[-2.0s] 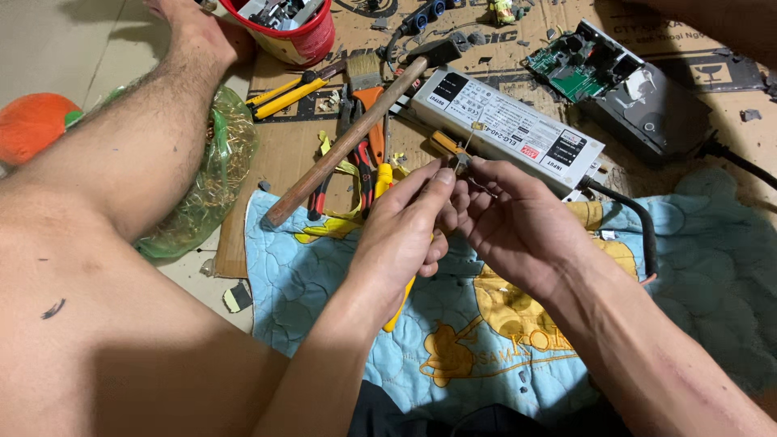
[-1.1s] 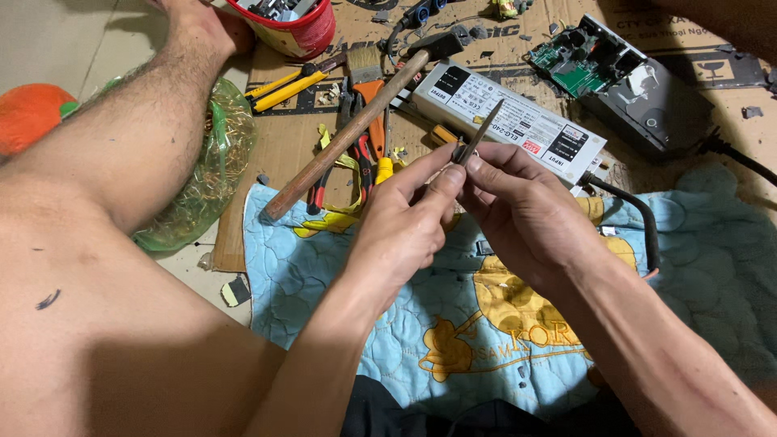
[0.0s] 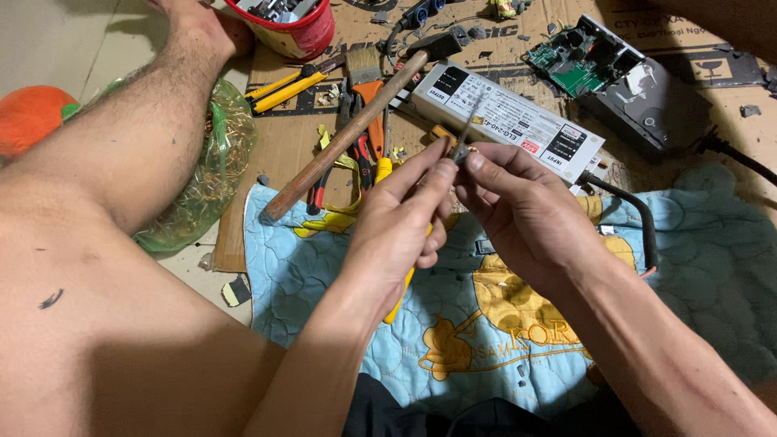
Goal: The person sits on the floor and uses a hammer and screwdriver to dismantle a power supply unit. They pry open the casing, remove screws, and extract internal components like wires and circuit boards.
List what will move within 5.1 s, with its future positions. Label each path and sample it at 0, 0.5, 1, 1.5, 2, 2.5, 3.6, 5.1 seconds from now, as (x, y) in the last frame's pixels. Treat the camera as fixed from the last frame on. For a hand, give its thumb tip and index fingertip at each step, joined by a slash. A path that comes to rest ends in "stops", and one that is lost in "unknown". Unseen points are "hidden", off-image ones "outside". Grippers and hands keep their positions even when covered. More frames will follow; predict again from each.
yellow-handled knife: (431, 218) (439, 219) (438, 213) (439, 214) (463, 206) (482, 179) (450, 232) (477, 180)
small gray coil component: (464, 155) (464, 164) (466, 157) (471, 145) (514, 130) (568, 59) (500, 111) (518, 132)
left hand: (448, 165)/(447, 136) (458, 177)/(457, 151) (455, 171)/(458, 144) (459, 172)/(454, 147) (504, 148)/(495, 121) (563, 70)/(536, 27) (492, 150)/(474, 83) (514, 148)/(510, 123)
right hand: (474, 161)/(471, 156) (472, 166)/(467, 162) (476, 160)/(466, 154) (483, 135)/(475, 143) (521, 110)/(500, 131) (583, 43)/(568, 73) (512, 90)/(529, 148) (535, 128)/(522, 146)

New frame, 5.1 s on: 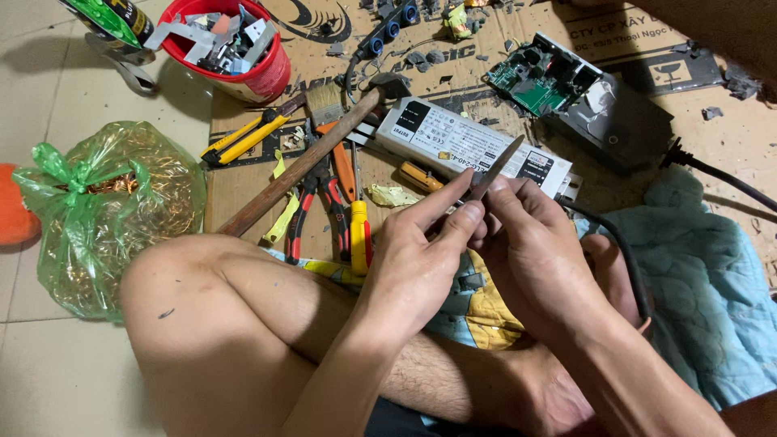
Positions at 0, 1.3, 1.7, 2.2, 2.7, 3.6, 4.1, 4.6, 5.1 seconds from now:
yellow-handled knife: (444, 237) (436, 267) (435, 265) (429, 271) (436, 276) (434, 271) (441, 268) (427, 263) (437, 265)
small gray coil component: (478, 185) (492, 199) (486, 207) (475, 214) (479, 205) (472, 215) (476, 216) (470, 219) (479, 219)
left hand: (475, 208)/(471, 173) (480, 227)/(471, 182) (474, 230)/(475, 189) (461, 229)/(465, 198) (452, 224)/(458, 230) (463, 237)/(460, 199) (473, 249)/(464, 199) (453, 246)/(452, 209) (463, 253)/(466, 210)
right hand: (494, 181)/(484, 199) (510, 194)/(493, 206) (500, 205)/(481, 208) (487, 211)/(471, 212) (493, 205)/(484, 211) (485, 210)/(456, 209) (485, 216)/(471, 237) (482, 215)/(458, 226) (497, 204)/(471, 224)

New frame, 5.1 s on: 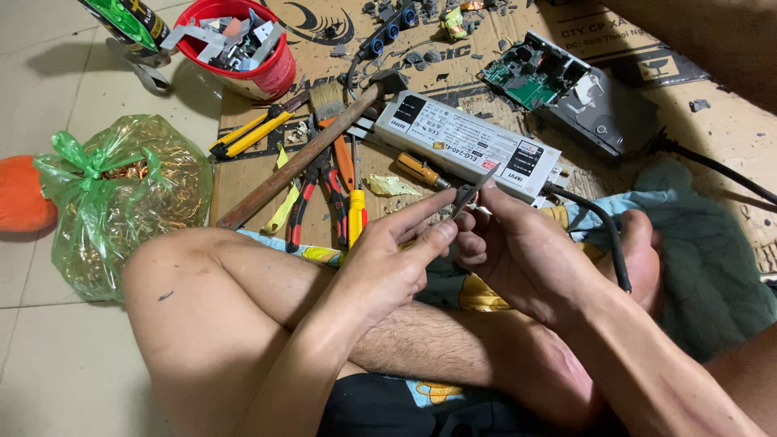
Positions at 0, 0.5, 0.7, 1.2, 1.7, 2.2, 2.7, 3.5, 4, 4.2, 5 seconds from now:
yellow-handled knife: (430, 246) (432, 253) (429, 256) (424, 244) (428, 251) (425, 248) (395, 246) (424, 260) stops
small gray coil component: (469, 197) (464, 202) (463, 204) (459, 203) (460, 206) (461, 202) (464, 130) (469, 143) stops
amber-handled screwdriver: (435, 178) (435, 178) (435, 178) (435, 178) (435, 178) (435, 178) (435, 178) (415, 166) (386, 166) (381, 157) (490, 80)
left hand: (451, 225)/(456, 188) (453, 229)/(453, 186) (456, 228)/(454, 188) (449, 215)/(448, 187) (454, 233)/(451, 193) (450, 219)/(453, 188) (423, 223)/(397, 207) (309, 191)/(291, 162) (314, 191)/(288, 164) stops
right hand: (485, 181)/(461, 201) (481, 188)/(463, 229) (475, 189)/(463, 222) (469, 193)/(449, 206) (470, 193)/(457, 210) (474, 187)/(457, 206) (460, 142)/(459, 124) (419, 196)/(425, 178) (389, 184)/(396, 173) (384, 172)/(388, 159) (481, 94)/(491, 86)

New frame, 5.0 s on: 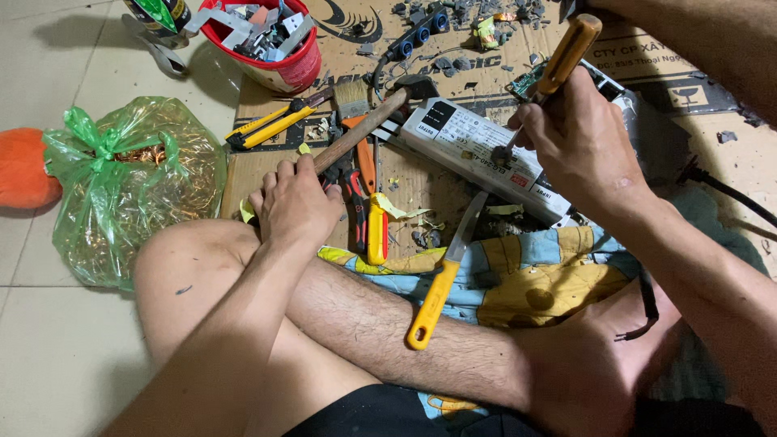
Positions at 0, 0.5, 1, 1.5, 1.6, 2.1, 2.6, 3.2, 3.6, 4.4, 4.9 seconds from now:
wooden-handled hammer: (346, 143) (346, 143) (346, 143) (347, 141) (343, 139) (407, 89) (428, 54) (424, 61) (443, 103) (328, 158) (328, 158)
amber-handled screwdriver: (543, 95) (542, 96) (541, 97) (520, 89) (514, 88) (521, 95) (518, 101) (518, 102) (521, 101) (482, 173) (477, 184)
left hand: (334, 189)/(310, 165) (332, 188)/(310, 167) (334, 189)/(310, 167) (339, 179)/(323, 150) (328, 173)/(323, 152) (407, 110)/(387, 141) (426, 104)/(400, 134) (451, 73)/(398, 114) (436, 156)/(409, 192) (471, 176)/(457, 193) (464, 185)/(462, 197)
right hand: (526, 107)/(536, 100) (519, 122)/(520, 121) (521, 121)/(518, 116) (508, 128)/(507, 123) (504, 126)/(506, 121) (498, 132)/(510, 129) (509, 129)/(507, 133) (510, 132)/(510, 135) (511, 133)/(512, 134) (485, 168)/(481, 160) (503, 168)/(503, 148)

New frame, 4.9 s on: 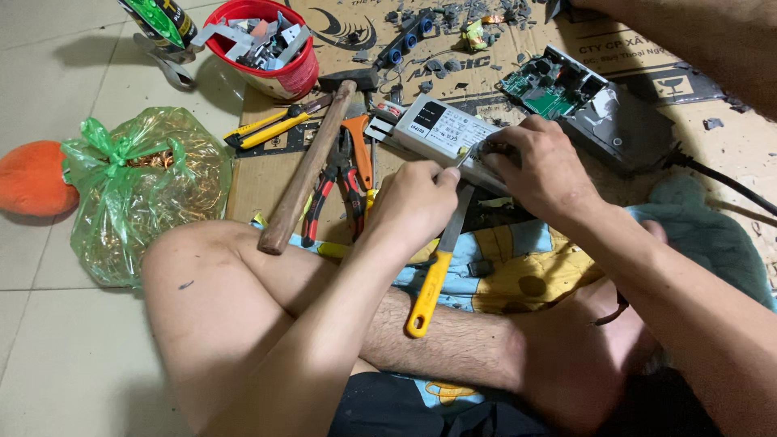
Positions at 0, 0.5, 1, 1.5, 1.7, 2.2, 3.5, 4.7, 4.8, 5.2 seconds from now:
small gray coil component: (483, 151) (483, 151) (485, 150) (486, 148) (488, 148) (497, 133) (491, 156) (494, 143) (494, 144) (501, 153)
amber-handled screwdriver: (456, 168) (466, 159) (468, 160) (469, 161) (466, 168) (470, 172) (477, 165) (446, 157) stops
left hand: (449, 174)/(451, 188) (462, 165)/(471, 167) (476, 144)/(476, 159) (471, 166)/(470, 168) (462, 172)/(462, 168) (472, 176)/(479, 157) (459, 189)/(476, 178) (451, 165)/(443, 157) (449, 162)/(442, 157) (443, 156)/(443, 155)
right hand: (493, 161)/(493, 142) (491, 161)/(496, 145) (493, 161)/(497, 150) (484, 160)/(488, 121) (486, 164)/(486, 143) (504, 135)/(489, 132) (498, 150)/(481, 148) (496, 137)/(492, 130) (487, 155)/(489, 140) (497, 165)/(506, 152)

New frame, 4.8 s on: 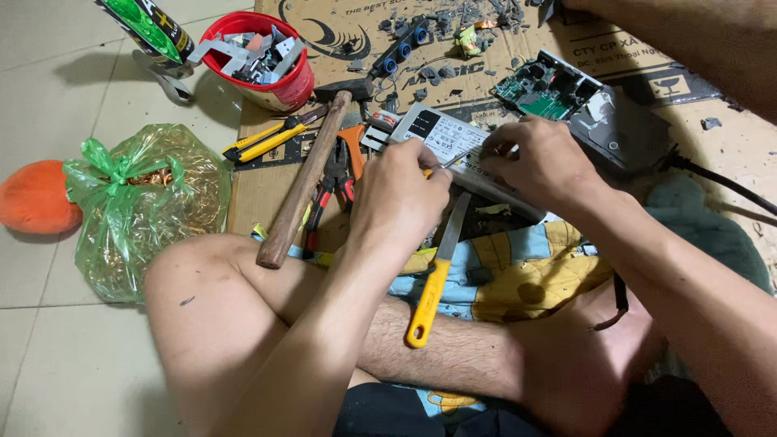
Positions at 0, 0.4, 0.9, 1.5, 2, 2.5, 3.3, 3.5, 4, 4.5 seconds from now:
wooden-handled hammer: (313, 169) (313, 169) (313, 169) (313, 169) (313, 169) (317, 159) (317, 164) (316, 165) (332, 148) (419, 111)
amber-handled screwdriver: (439, 169) (435, 165) (475, 163) hidden hidden (507, 120) (522, 111) (517, 112) (506, 119) (505, 119)
left hand: (441, 176)/(435, 169) (435, 170)/(435, 168) (460, 161)/(462, 167) (473, 131)/(476, 135) (492, 116)/(481, 117) (361, 163)/(319, 149) (330, 186)/(306, 161) (331, 187)/(306, 162) (354, 131)/(355, 173) (428, 115)/(408, 167)
right hand: (482, 163)/(484, 148) (492, 173)/(501, 160) (490, 173)/(497, 153) (488, 173)/(491, 156) (473, 156)/(481, 147) (499, 142)/(499, 148) (502, 133)/(501, 144) (503, 134)/(502, 145) (491, 149)/(504, 155) (496, 140)/(510, 153)

